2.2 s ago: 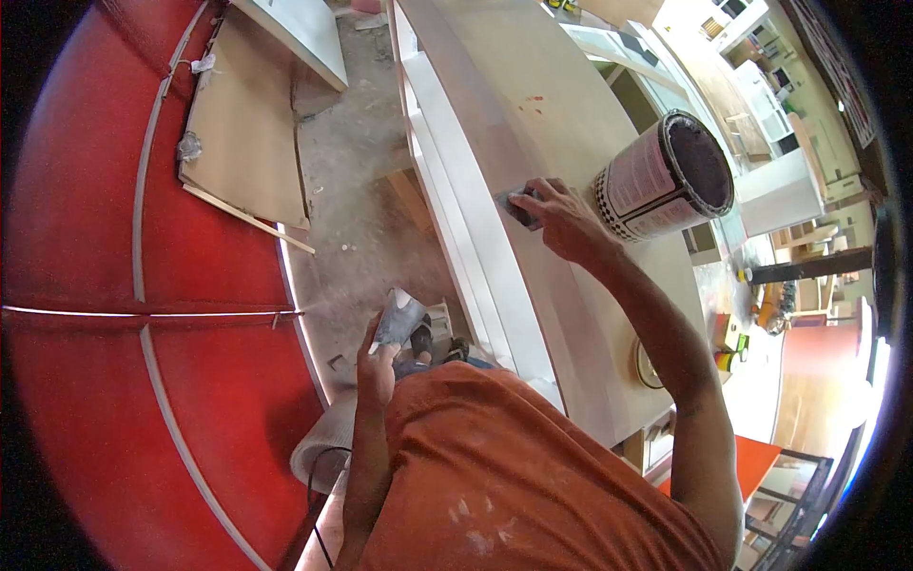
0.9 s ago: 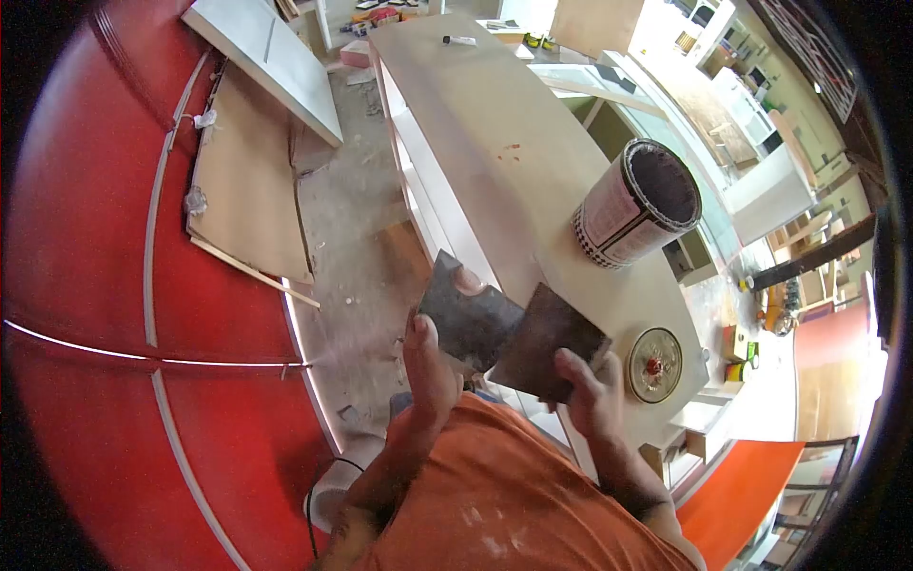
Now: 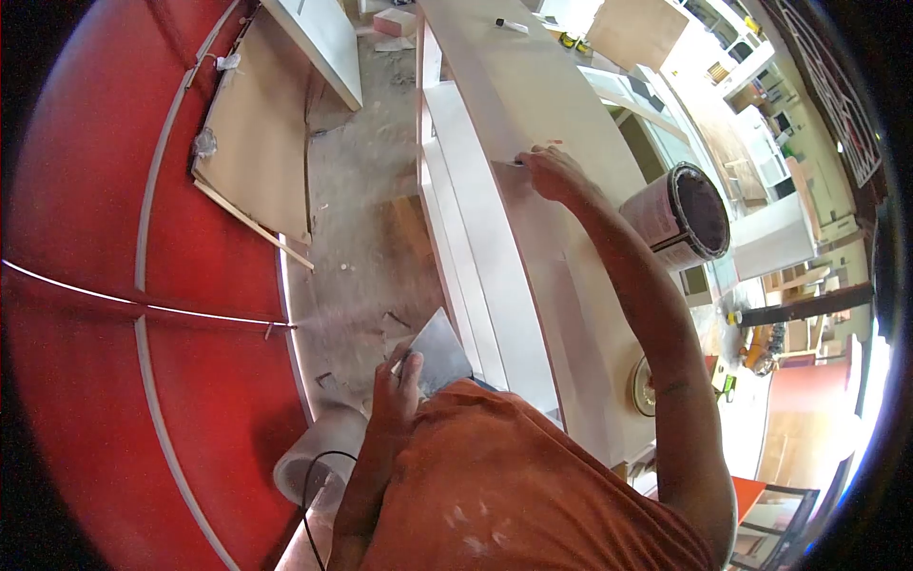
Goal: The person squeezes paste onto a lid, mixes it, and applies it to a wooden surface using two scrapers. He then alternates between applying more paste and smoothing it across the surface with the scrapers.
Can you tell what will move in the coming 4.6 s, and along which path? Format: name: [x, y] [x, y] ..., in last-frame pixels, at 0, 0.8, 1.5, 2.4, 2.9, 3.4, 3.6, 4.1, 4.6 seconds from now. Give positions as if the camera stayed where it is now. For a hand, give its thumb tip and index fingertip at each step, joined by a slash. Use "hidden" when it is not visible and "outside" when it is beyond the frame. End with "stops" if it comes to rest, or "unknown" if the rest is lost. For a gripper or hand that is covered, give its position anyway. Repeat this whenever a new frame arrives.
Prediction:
large dark metal scraper: [435, 351] [453, 332] [514, 381] [467, 372] [488, 376] [526, 435] [515, 415] [447, 391] [488, 372]
small square metal scraper: [514, 171] [563, 289] [529, 195] [551, 261] [573, 340] [534, 327] [527, 197] [528, 213] [573, 322]
left hand: [414, 354]/[418, 344] [424, 318]/[432, 323] [474, 366]/[498, 353] [447, 350]/[460, 336] [468, 353]/[480, 341] [489, 404]/[501, 375] [488, 407]/[504, 377] [422, 373]/[434, 349] [470, 349]/[473, 326]
right hand: [535, 173]/[521, 165] [586, 306]/[566, 279] [559, 215]/[530, 190] [566, 284]/[546, 255] [586, 366]/[570, 341] [552, 357]/[531, 336] [552, 220]/[526, 194] [551, 230]/[535, 206] [576, 347]/[566, 315]

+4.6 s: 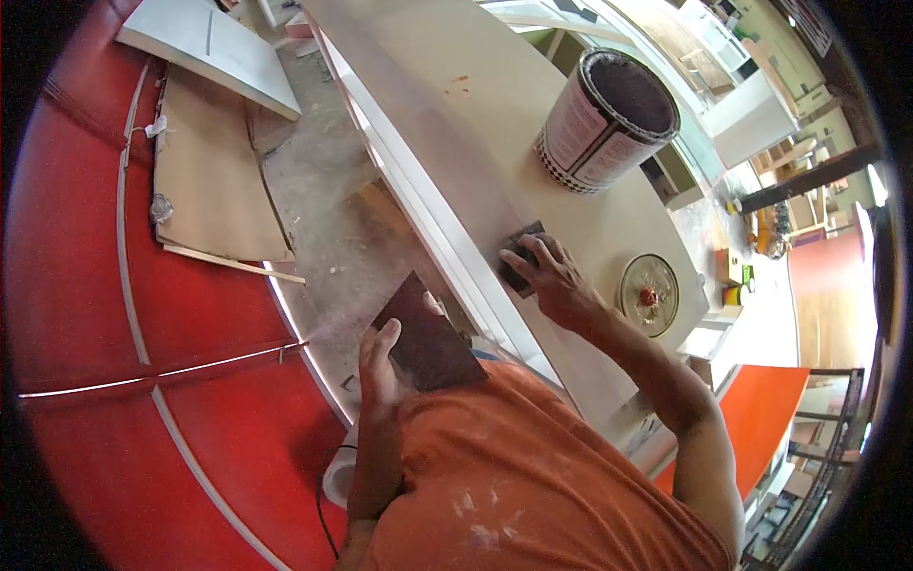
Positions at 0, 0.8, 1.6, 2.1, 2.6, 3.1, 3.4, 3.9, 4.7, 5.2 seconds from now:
large dark metal scraper: [425, 340] [457, 344] [519, 366] [460, 378] [428, 377] [407, 352] [402, 335] [403, 329] [364, 271] [354, 329]
small square metal scraper: [522, 258] [573, 349] [570, 428] [495, 338] [483, 276] [499, 306] [487, 276] [464, 266] [437, 312] [377, 55]
left hand: [394, 322]/[399, 296] [430, 326]/[439, 309] [489, 325]/[523, 316] [427, 346]/[456, 322] [393, 344]/[416, 322] [369, 321]/[403, 305] [362, 303]/[390, 282] [367, 294]/[397, 276] [327, 276]/[349, 263] [343, 337]/[341, 319]
right hand: [536, 284]/[511, 253] [590, 379]/[567, 347] [541, 445]/[578, 412] [473, 359]/[482, 336] [518, 286]/[496, 286] [461, 339]/[451, 325] [438, 321]/[435, 305] [429, 326]/[424, 283] [441, 320]/[444, 305] [390, 62]/[382, 58]

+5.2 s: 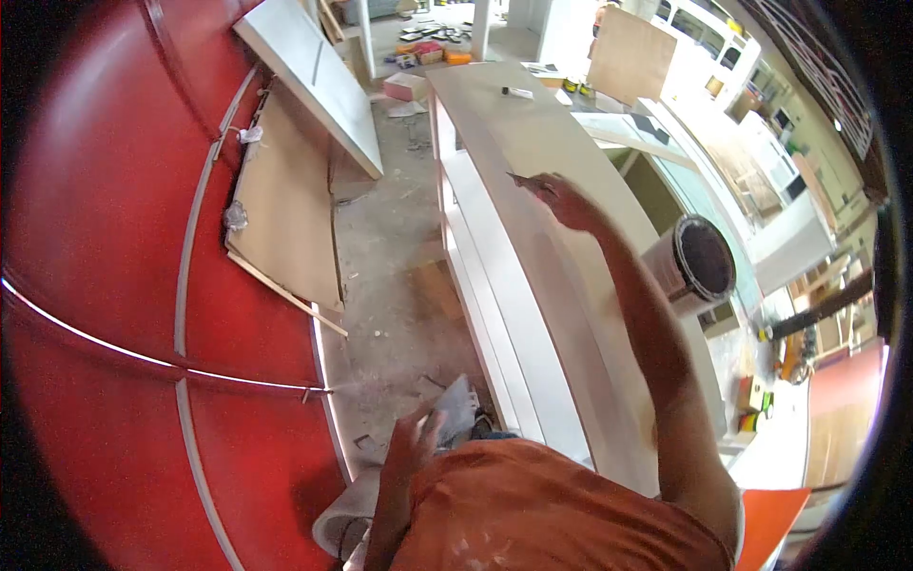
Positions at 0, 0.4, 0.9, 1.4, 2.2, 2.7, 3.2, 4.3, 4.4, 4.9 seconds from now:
large dark metal scraper: [454, 410] [396, 500] [391, 521] [392, 536] [369, 497] [362, 464] [499, 414] [492, 371] [481, 360] [529, 395]
small square metal scraper: [525, 181] [491, 138] [511, 184] [488, 139] [520, 216] [540, 224] [501, 328] [581, 333] [566, 378] [627, 405]
left hand: [445, 415]/[442, 399] [375, 500]/[378, 499] [376, 515]/[381, 513] [370, 513]/[374, 511] [361, 501]/[364, 499] [357, 467]/[362, 456] [456, 395]/[472, 354] [454, 360]/[465, 346] [451, 362]/[457, 347] [514, 380]/[531, 372]
right hand: [536, 192]/[527, 184] [496, 143]/[490, 143] [525, 184]/[511, 179] [498, 145]/[484, 144] [539, 223]/[521, 215] [550, 246]/[524, 233] [529, 357]/[514, 338] [601, 333]/[586, 330] [591, 366]/[575, 365] [609, 416]/[630, 387]

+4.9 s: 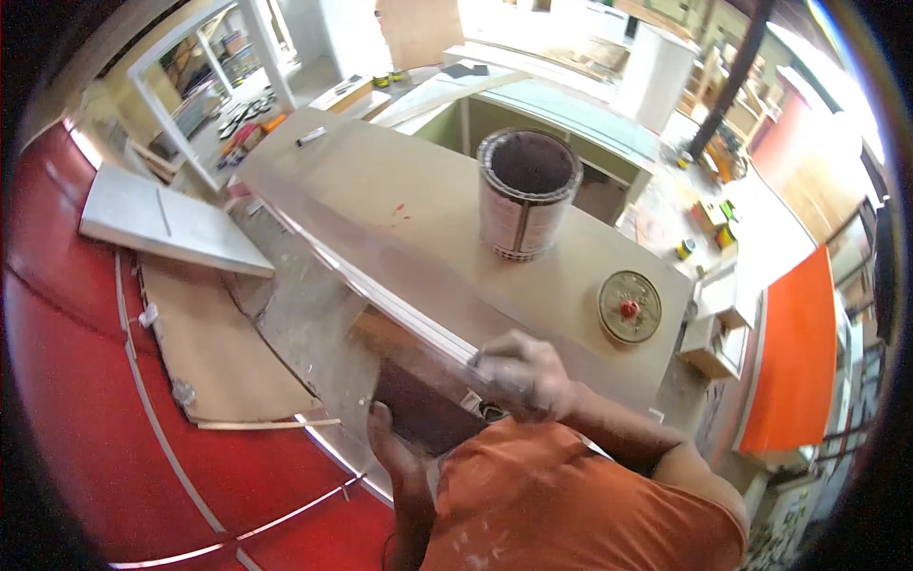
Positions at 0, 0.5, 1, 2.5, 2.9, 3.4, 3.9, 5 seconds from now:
large dark metal scraper: [425, 408] [441, 394] [424, 410] [404, 439] [412, 439] [409, 438] [413, 435] [405, 434]
small square metal scraper: [492, 377] [559, 290] [446, 172] [547, 183] [547, 182] [534, 175] [537, 170] [534, 190]
open can of filler: [525, 193] [525, 193] [430, 152] [393, 147] stops
left hand: [401, 406]/[414, 388] [394, 385]/[400, 363] [380, 402]/[392, 383] [373, 445]/[379, 439] [380, 448]/[383, 445] [377, 446]/[381, 439] [383, 442]/[383, 442] [377, 443]/[371, 440]
right hand: [490, 392]/[473, 365] [574, 293]/[562, 284] [471, 182]/[457, 183] [556, 189]/[543, 183] [565, 189]/[552, 185] [552, 178]/[538, 179] [554, 171]/[539, 172] [542, 195]/[544, 194]

